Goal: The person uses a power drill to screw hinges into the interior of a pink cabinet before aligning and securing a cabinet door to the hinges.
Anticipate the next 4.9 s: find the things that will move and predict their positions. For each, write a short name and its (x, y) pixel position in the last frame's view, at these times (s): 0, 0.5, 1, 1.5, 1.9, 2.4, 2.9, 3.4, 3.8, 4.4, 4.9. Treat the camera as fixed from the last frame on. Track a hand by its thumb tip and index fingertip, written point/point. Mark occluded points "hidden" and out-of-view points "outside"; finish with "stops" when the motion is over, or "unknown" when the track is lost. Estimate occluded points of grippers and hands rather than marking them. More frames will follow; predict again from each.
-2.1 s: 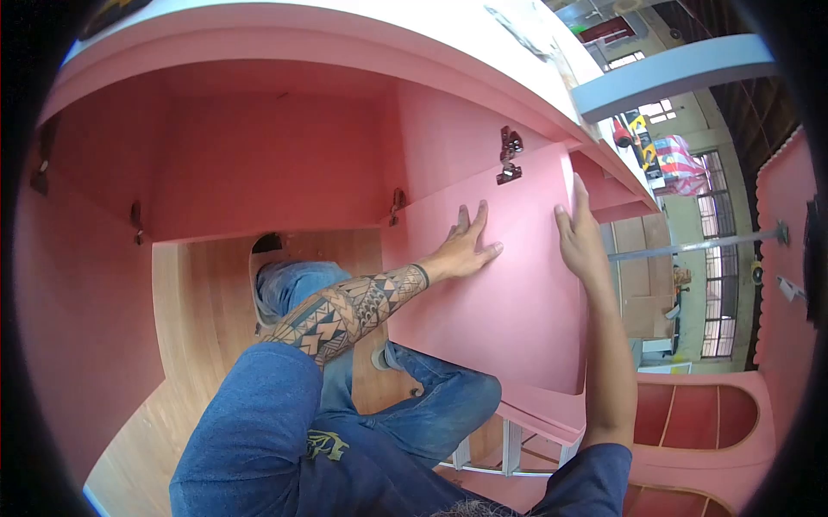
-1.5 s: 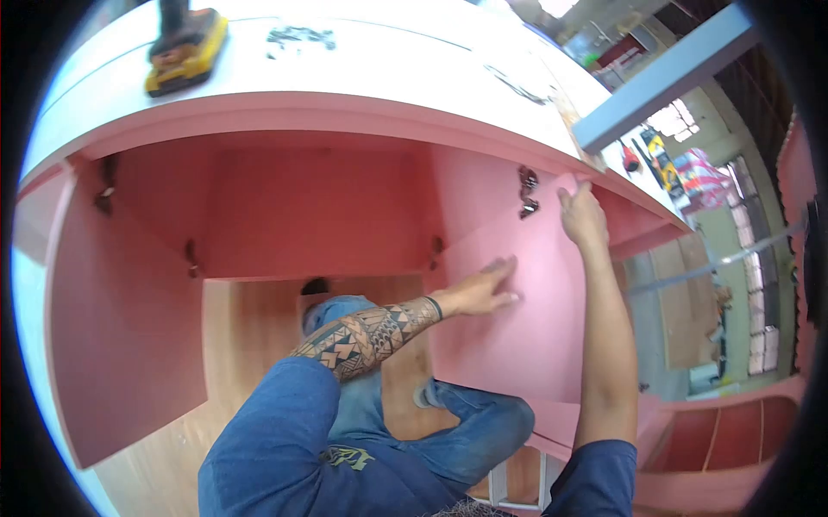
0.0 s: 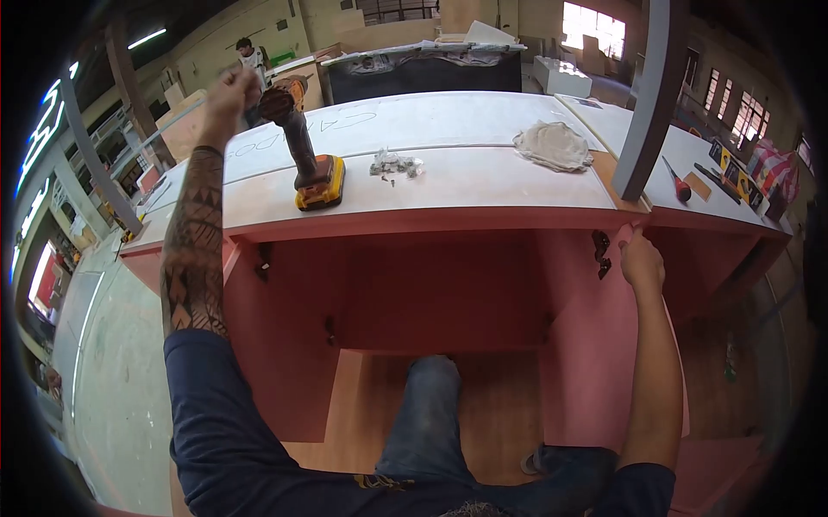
yellow and black cordless drill: (303, 145) (303, 145) (303, 145) (303, 145) (300, 149) (299, 169) (511, 306) (520, 282) (526, 283) stops
pink cabinet door: (605, 355) (604, 341) (606, 337) (613, 343) (614, 350) (609, 356) (609, 349) (601, 336) stops
left hand: (248, 70)/(255, 70) (294, 73)/(314, 70) (312, 64)/(315, 70) (276, 95)/(296, 99) (302, 124)/(307, 119) (303, 132)/(326, 121) (522, 302)/(525, 295) (528, 263)/(529, 263) (531, 261)/(532, 260) (532, 250)/(534, 253) (531, 249)/(535, 253)

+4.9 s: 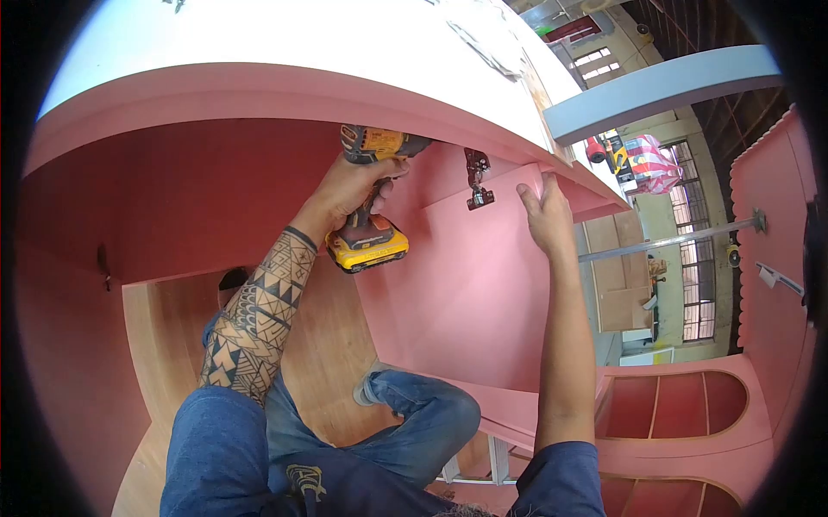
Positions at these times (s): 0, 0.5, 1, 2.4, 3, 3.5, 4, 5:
left hand: (403, 164)/(401, 167) (407, 164)/(404, 169) (410, 171)/(408, 170) (413, 171)/(409, 174) (413, 172)/(409, 173) (410, 171)/(407, 174) (413, 171)/(407, 176) (416, 172)/(411, 184)

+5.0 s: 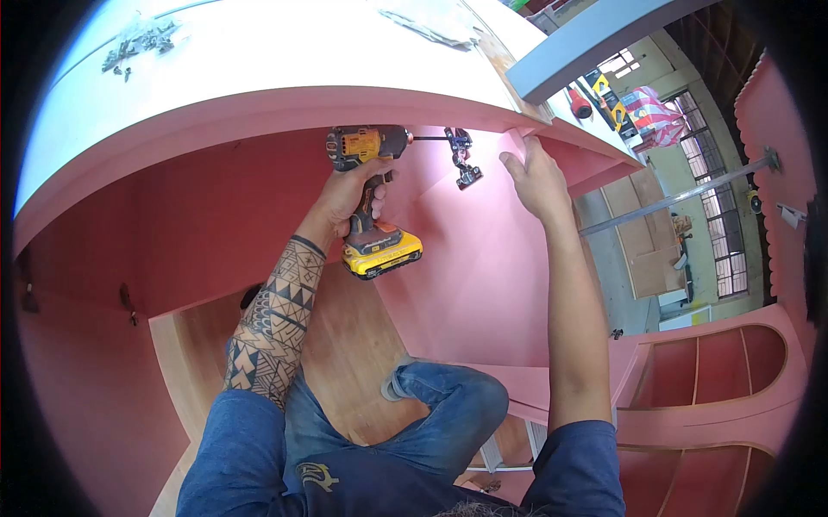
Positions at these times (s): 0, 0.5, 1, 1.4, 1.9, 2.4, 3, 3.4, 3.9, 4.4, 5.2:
yellow and black cordless drill: (370, 194) (324, 196) (303, 198) (286, 187) (300, 193) (316, 209) (318, 208) (322, 213) (310, 211) (288, 193) (293, 210)
pink cabinet door: (481, 265) (500, 265) (500, 265) (500, 265) (500, 265) (500, 265) (500, 265) (500, 265) (500, 265) (501, 263) (511, 264)
small screw: hidden hidden hidden hidden hidden (455, 175) (454, 172) (450, 183) (413, 165) (358, 121) (365, 141)
left hand: (389, 162)/(389, 174) (332, 149)/(335, 159) (302, 146)/(304, 157) (277, 137)/(287, 146) (311, 154)/(321, 167) (340, 188)/(349, 193) (343, 188)/(351, 190) (350, 198)/(354, 201) (332, 185)/(336, 192) (305, 164)/(303, 166) (305, 168)/(308, 180)
right hand: (506, 155)/(525, 143) (519, 134)/(538, 121) (117, 62)/(132, 56) (142, 29)/(151, 29) (478, 191)/(479, 183) (465, 175)/(456, 174) (462, 172)/(454, 169) (458, 183)/(452, 179) (439, 281)/(426, 283) (484, 335)/(494, 336) (467, 345)/(466, 349)

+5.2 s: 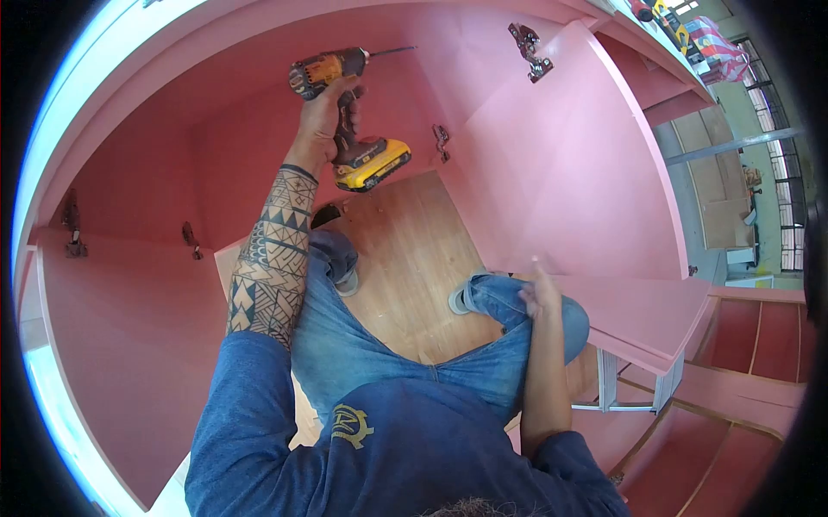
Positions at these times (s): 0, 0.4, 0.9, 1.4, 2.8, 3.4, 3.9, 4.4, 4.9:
yellow and black cordless drill: (347, 119) (350, 156) (340, 170) (345, 167) (321, 118) (323, 132) stops
pink cabinet door: (565, 174) (565, 174) (565, 174) (565, 174) (565, 174) (565, 174) (565, 174) (581, 155) (586, 167)
small screw: (414, 47) (423, 98) (406, 106) (410, 100) hidden hidden hidden hidden hidden
left hand: (354, 77)/(359, 89) (359, 122)/(364, 137) (343, 139)/(353, 152) (346, 136)/(355, 148) (336, 118)/(325, 110) (324, 150)/(318, 139) (424, 133)/(399, 126) (438, 119)/(428, 112) (433, 157)/(417, 167)

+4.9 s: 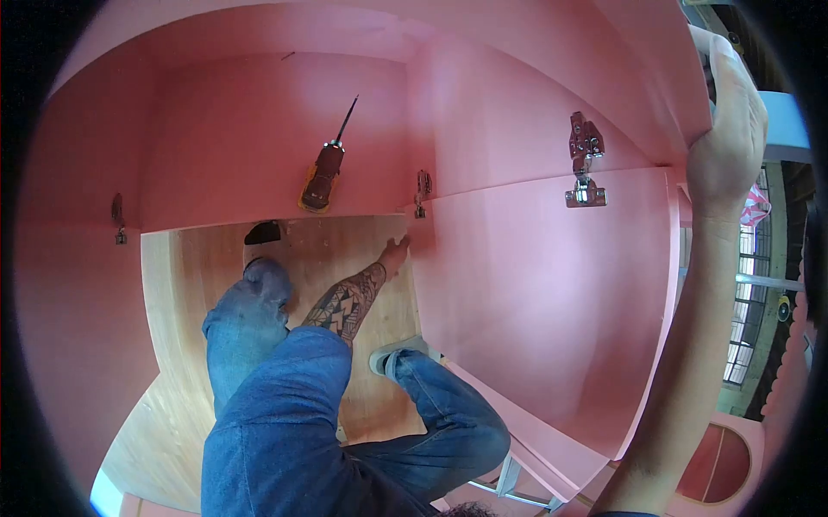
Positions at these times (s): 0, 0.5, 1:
left hand: (411, 234)/(392, 235) (424, 241)/(412, 251) (423, 241)/(409, 249)
right hand: (726, 56)/(677, 25) (708, 73)/(697, 36) (707, 71)/(695, 36)

